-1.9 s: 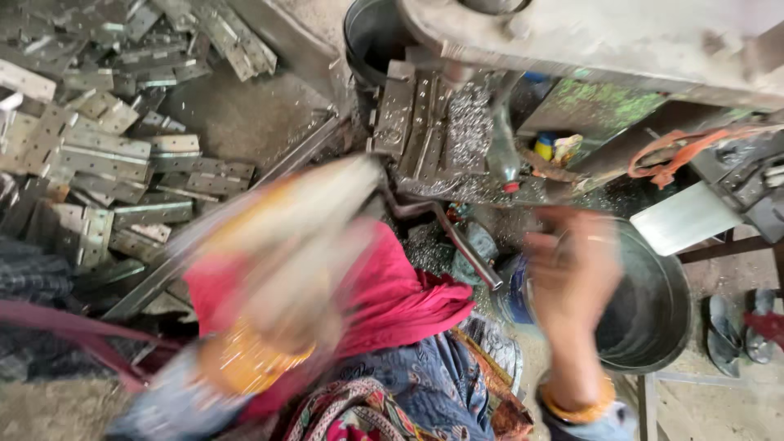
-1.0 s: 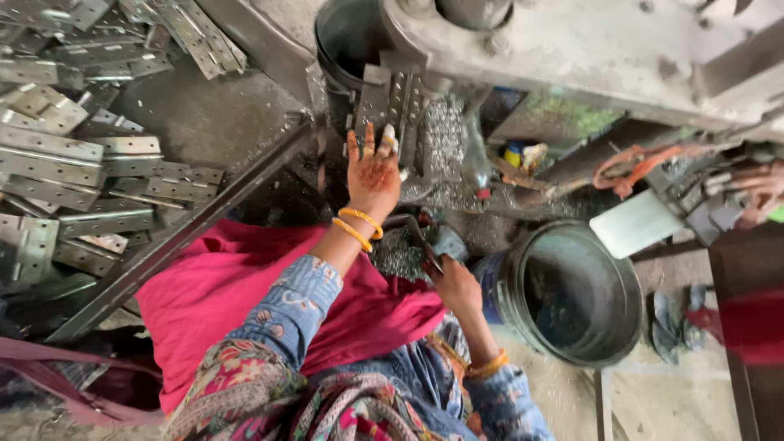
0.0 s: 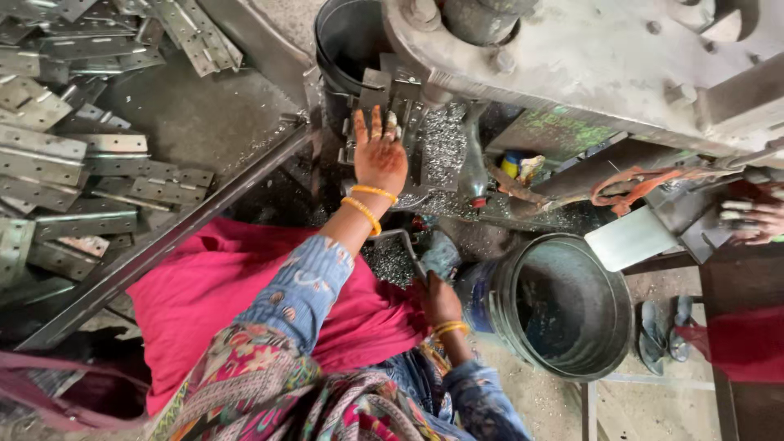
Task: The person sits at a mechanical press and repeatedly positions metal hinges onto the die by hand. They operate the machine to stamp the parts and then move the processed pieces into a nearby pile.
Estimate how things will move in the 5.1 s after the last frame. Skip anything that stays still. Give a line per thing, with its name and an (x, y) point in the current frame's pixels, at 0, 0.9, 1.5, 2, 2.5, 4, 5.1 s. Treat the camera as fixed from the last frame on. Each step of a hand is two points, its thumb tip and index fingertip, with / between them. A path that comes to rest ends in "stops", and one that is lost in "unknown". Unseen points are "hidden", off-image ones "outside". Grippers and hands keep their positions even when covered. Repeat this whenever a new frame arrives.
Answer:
bent steel lever handle: (414, 258) (424, 244) (307, 258) (469, 249) (418, 254) (433, 242) (443, 238)
folded steel hinge: hidden hidden hidden hidden hidden (295, 151) (414, 125)
left hand: (396, 147)/(390, 138) (389, 201)/(397, 190) (255, 216)/(232, 185) (460, 169)/(458, 151) (395, 166)/(393, 145) (279, 149)/(291, 135) (416, 186)/(412, 175)
right hand: (413, 277)/(424, 283) (419, 258)/(437, 260) (315, 280)/(334, 273) (464, 263)/(475, 262) (418, 272)/(430, 270) (436, 260)/(456, 252) (440, 252)/(459, 247)

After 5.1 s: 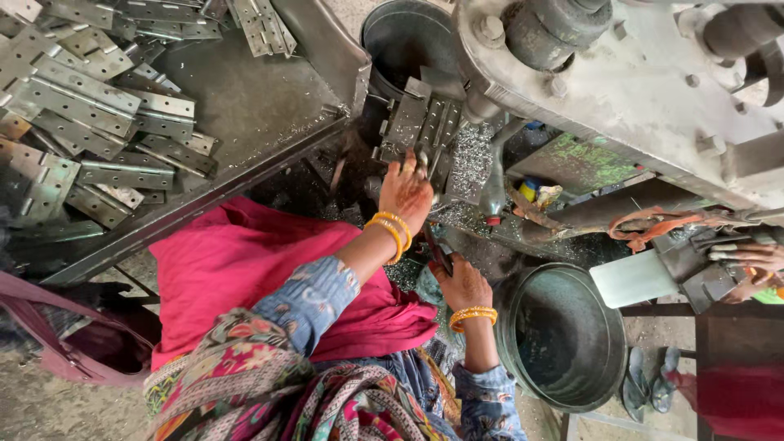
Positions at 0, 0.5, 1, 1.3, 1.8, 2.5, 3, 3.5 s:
bent steel lever handle: (436, 250) (430, 246) (425, 253) (428, 247) (422, 263) (424, 252) (433, 252) (426, 248)
folded steel hinge: (429, 137) (435, 125) (435, 124) (437, 120) (439, 117) hidden hidden hidden
left hand: (420, 195)/(418, 184) (422, 176)/(419, 163) (418, 153)/(420, 133) (419, 150)/(423, 130) (426, 139)/(430, 119) (442, 171)/(446, 157) (414, 172)/(412, 157) (416, 173)/(415, 152)
right hand: (431, 263)/(450, 262) (435, 266)/(442, 282) (423, 273)/(437, 291) (423, 265)/(438, 276) (415, 281)/(431, 287) (417, 264)/(433, 260) (424, 270)/(439, 265) (421, 275)/(430, 275)

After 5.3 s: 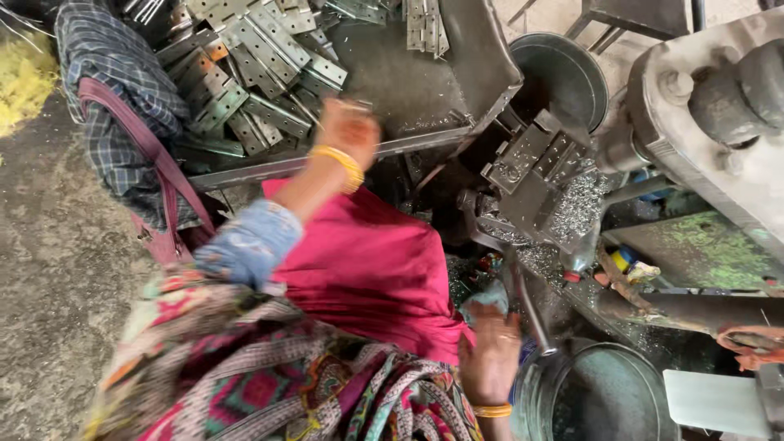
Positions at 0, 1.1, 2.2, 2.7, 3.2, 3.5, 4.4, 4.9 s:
bent steel lever handle: (527, 304) (506, 260) (482, 281) (475, 278) (465, 282) (463, 286) (577, 263) (577, 263)
folded steel hinge: hidden (367, 93) (529, 165) (538, 155) (532, 145) (523, 154) hidden hidden
folded steel hinge: hidden hidden (382, 115) (382, 115) (382, 115) (382, 115) (449, 171) (479, 196)
left hand: (343, 107)/(355, 114) (366, 114)/(365, 79) (502, 198)/(510, 179) (510, 185)/(518, 168) (497, 155)/(493, 126) (488, 147)/(487, 125) unknown
right hand: (466, 329)/(482, 310) (527, 281)/(532, 271) (466, 302)/(473, 314) (459, 307)/(471, 317) (448, 299)/(456, 305) (451, 307)/(462, 305) (490, 340)/(485, 322) (450, 347)/(449, 338)

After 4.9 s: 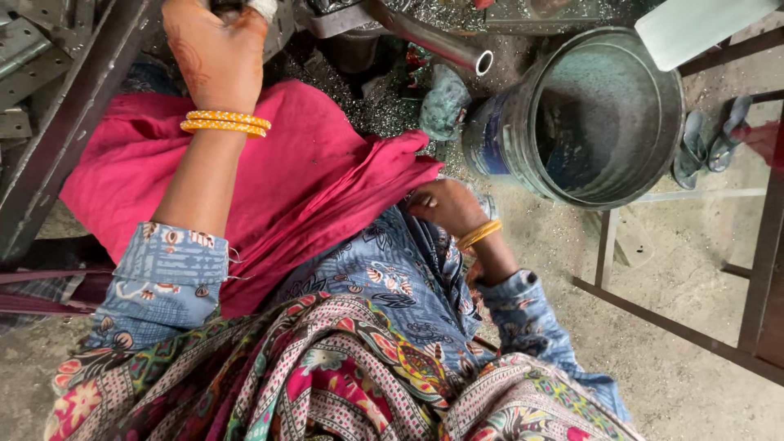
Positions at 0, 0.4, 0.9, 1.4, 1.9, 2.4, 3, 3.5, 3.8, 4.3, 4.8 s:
bent steel lever handle: (431, 37) (431, 37) (431, 37) (431, 37) (431, 37) (392, 58) (407, 117) (399, 114) (412, 105) (393, 143) (377, 124)
folded steel hinge: (272, 27) (269, 27) (270, 24) (257, 50) (276, 17) outside outside outside outside outside outside
pink cloth: (270, 184) (270, 184) (275, 189) (298, 205) (268, 198) (80, 268) stops
left hand: (256, 3)/(233, 2) (266, 5)/outside (268, 0)/outside (230, 8)/outside outside outside outside outside outside outside outside
right hand: (415, 207)/(410, 198) (412, 209)/(412, 198) (403, 163)/(406, 129) (440, 247)/(442, 233) (439, 232)/(427, 216) (426, 66)/(440, 74) (419, 148)/(440, 147) (419, 156)/(415, 150) (427, 135)/(446, 139) (437, 116)/(458, 108) (428, 100)/(442, 96)

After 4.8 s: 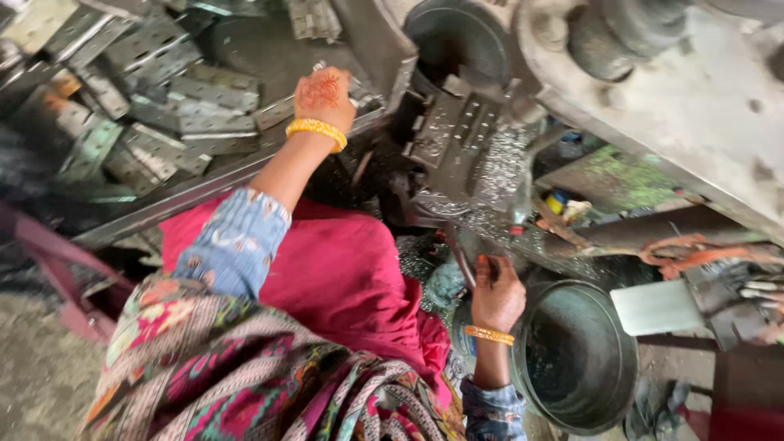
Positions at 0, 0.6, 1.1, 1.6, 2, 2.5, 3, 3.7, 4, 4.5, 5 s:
bent steel lever handle: (461, 257) (459, 251) (460, 261) (447, 260) (442, 263) (444, 255) (451, 258) (461, 250) (461, 255) (440, 255) (440, 261)
folded steel hinge: (343, 88) (463, 140) (474, 134) (475, 118) (476, 105) (482, 107) (478, 125) hidden hidden hidden hidden
left hand: (344, 100)/(345, 90) (456, 192)/(448, 178) (459, 176)/(460, 158) (457, 155)/(464, 138) (455, 152)/(457, 134) (457, 149)/(459, 131) (458, 147)/(461, 126) (453, 190)/(458, 179) (475, 175)/(470, 171) (446, 171)/(442, 151) (452, 165)/(451, 150)
right hand: (481, 257)/(488, 259) (458, 268)/(475, 260) (458, 284)/(469, 286) (439, 279)/(450, 281) (434, 279)/(444, 286) (436, 277)/(444, 283) (444, 277)/(456, 282) (453, 263)/(467, 264) (452, 265)/(464, 265) (434, 278)/(443, 282) (433, 279)/(444, 286)

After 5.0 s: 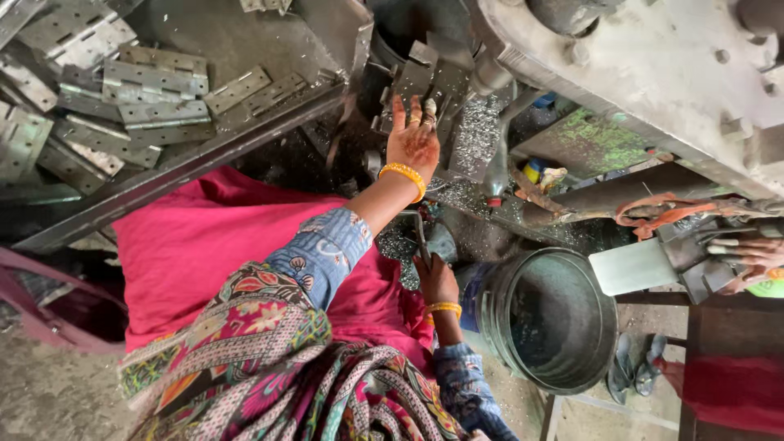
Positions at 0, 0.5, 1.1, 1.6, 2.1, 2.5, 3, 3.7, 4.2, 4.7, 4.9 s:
bent steel lever handle: (421, 239) (423, 237) (424, 236) (425, 248) (480, 231) (480, 231) (480, 231) (454, 217) (429, 246) (438, 233) (429, 241)
folded steel hinge: (238, 91) (238, 91) (238, 91) (224, 109) (197, 95) (380, 170) (421, 171) (448, 108) (451, 97) (456, 79) (457, 81)
left hand: (427, 138)/(425, 122) (407, 118)/(414, 94) (407, 104)/(410, 85) (271, 99)/(270, 100) (258, 106)/(251, 67) (410, 173)/(405, 140) (431, 180)/(423, 158) (425, 173)/(427, 153) (411, 129)/(403, 109) (428, 136)/(426, 125) (427, 138)/(434, 112)
right hand: (416, 257)/(428, 263) (415, 256)/(430, 261) (420, 269)/(432, 268) (423, 268)/(437, 275) (429, 233)/(451, 210) (399, 198)/(427, 171) (436, 192)/(433, 181) (456, 239)/(467, 227) (425, 262)/(440, 271) (430, 260)/(445, 266) (420, 261)/(432, 264)

